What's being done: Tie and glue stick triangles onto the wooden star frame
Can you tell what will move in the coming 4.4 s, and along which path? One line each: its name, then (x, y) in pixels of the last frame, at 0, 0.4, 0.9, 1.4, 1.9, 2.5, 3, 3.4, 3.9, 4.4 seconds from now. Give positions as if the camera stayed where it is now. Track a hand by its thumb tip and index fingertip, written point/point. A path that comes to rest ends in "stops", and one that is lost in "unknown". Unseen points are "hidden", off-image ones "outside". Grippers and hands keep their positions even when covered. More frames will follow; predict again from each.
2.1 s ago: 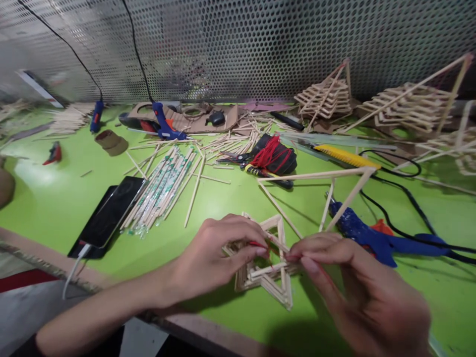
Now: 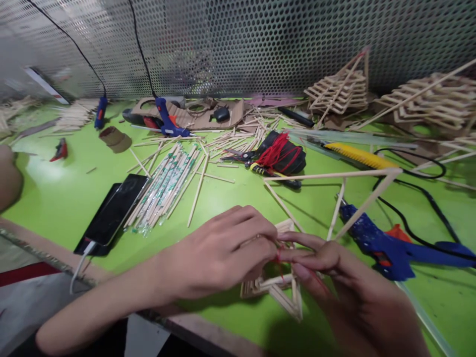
wooden stick star frame: (273, 270) (270, 270) (269, 274) (269, 274) (269, 277) (270, 285) (274, 268) stops
left hand: (270, 258)/(271, 257) (256, 266)/(261, 248) (260, 272)/(263, 257) (267, 274)/(266, 262) (263, 260)/(268, 257) (284, 267)/(284, 266) (265, 239)/(262, 243) (274, 248)/(269, 249) (279, 250)/(277, 251) (277, 247)/(274, 246)
right hand: (294, 271)/(295, 272) (291, 262)/(295, 272) (289, 266)/(292, 276) (290, 266)/(292, 276) (290, 267)/(286, 265) (297, 259)/(285, 263) (308, 252)/(306, 254) (302, 252)/(300, 255) (303, 251)/(298, 255) (300, 249)/(296, 253)

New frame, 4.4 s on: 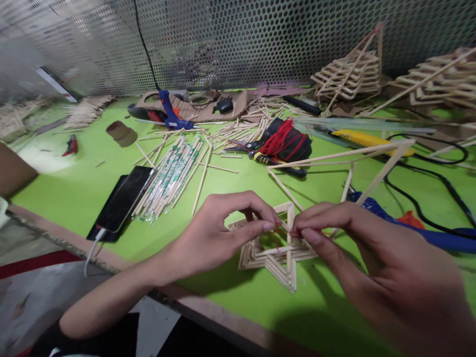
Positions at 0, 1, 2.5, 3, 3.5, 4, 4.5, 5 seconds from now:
left hand: (280, 227)/(277, 228) (276, 223)/(275, 220) (268, 227)/(273, 223) (267, 229)/(274, 227) (273, 236)/(290, 223) (269, 230)/(276, 230) (265, 233)/(289, 228) (268, 233)/(278, 232)
right hand: (304, 229)/(299, 233) (311, 247)/(309, 249) (292, 253)/(296, 256) (290, 256)/(291, 255) (282, 251)/(277, 250) (281, 245)/(275, 246) stops

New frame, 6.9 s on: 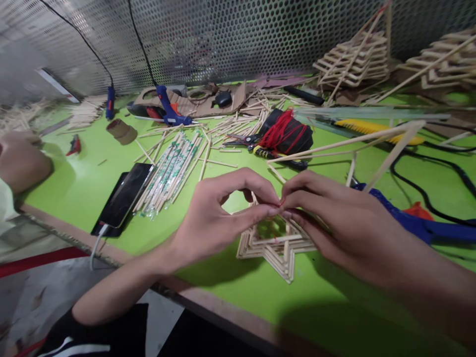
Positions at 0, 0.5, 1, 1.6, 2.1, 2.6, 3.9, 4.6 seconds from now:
wooden stick star frame: (274, 238) (271, 232) (269, 232) (266, 233) (271, 244) (266, 245) (286, 249) (278, 232)
large triangular stick frame: (344, 164) (344, 164) (344, 164) (344, 164) (344, 164) (344, 164) (344, 164) (322, 157)
left hand: (287, 218)/(281, 206) (291, 219)/(280, 206) (282, 209)/(276, 202) (267, 205)/(272, 195) (286, 228)/(260, 225) (255, 206)/(257, 222) (278, 212)/(277, 221) (273, 207)/(270, 220)
right hand: (289, 211)/(279, 216) (292, 198)/(282, 200) (272, 213)/(263, 211) (269, 214)/(269, 222) (272, 217)/(270, 229) (270, 221)/(269, 231) (314, 234)/(290, 228) (339, 177)/(332, 183)

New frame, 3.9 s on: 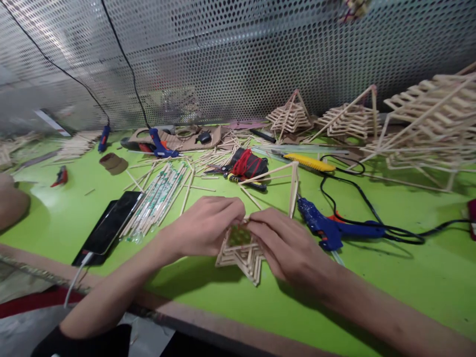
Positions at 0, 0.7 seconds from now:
wooden stick star frame: (242, 248) (237, 236)
large triangular stick frame: (277, 188) (264, 184)
right hand: (260, 235)/(244, 232) (275, 195)/(272, 200)

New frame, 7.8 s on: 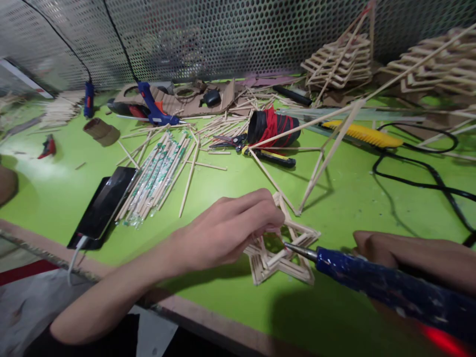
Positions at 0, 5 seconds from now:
blue hot glue gun with orange trigger: (398, 291) (409, 326)
right hand: (361, 281)/(399, 297) (374, 294)/(393, 314)

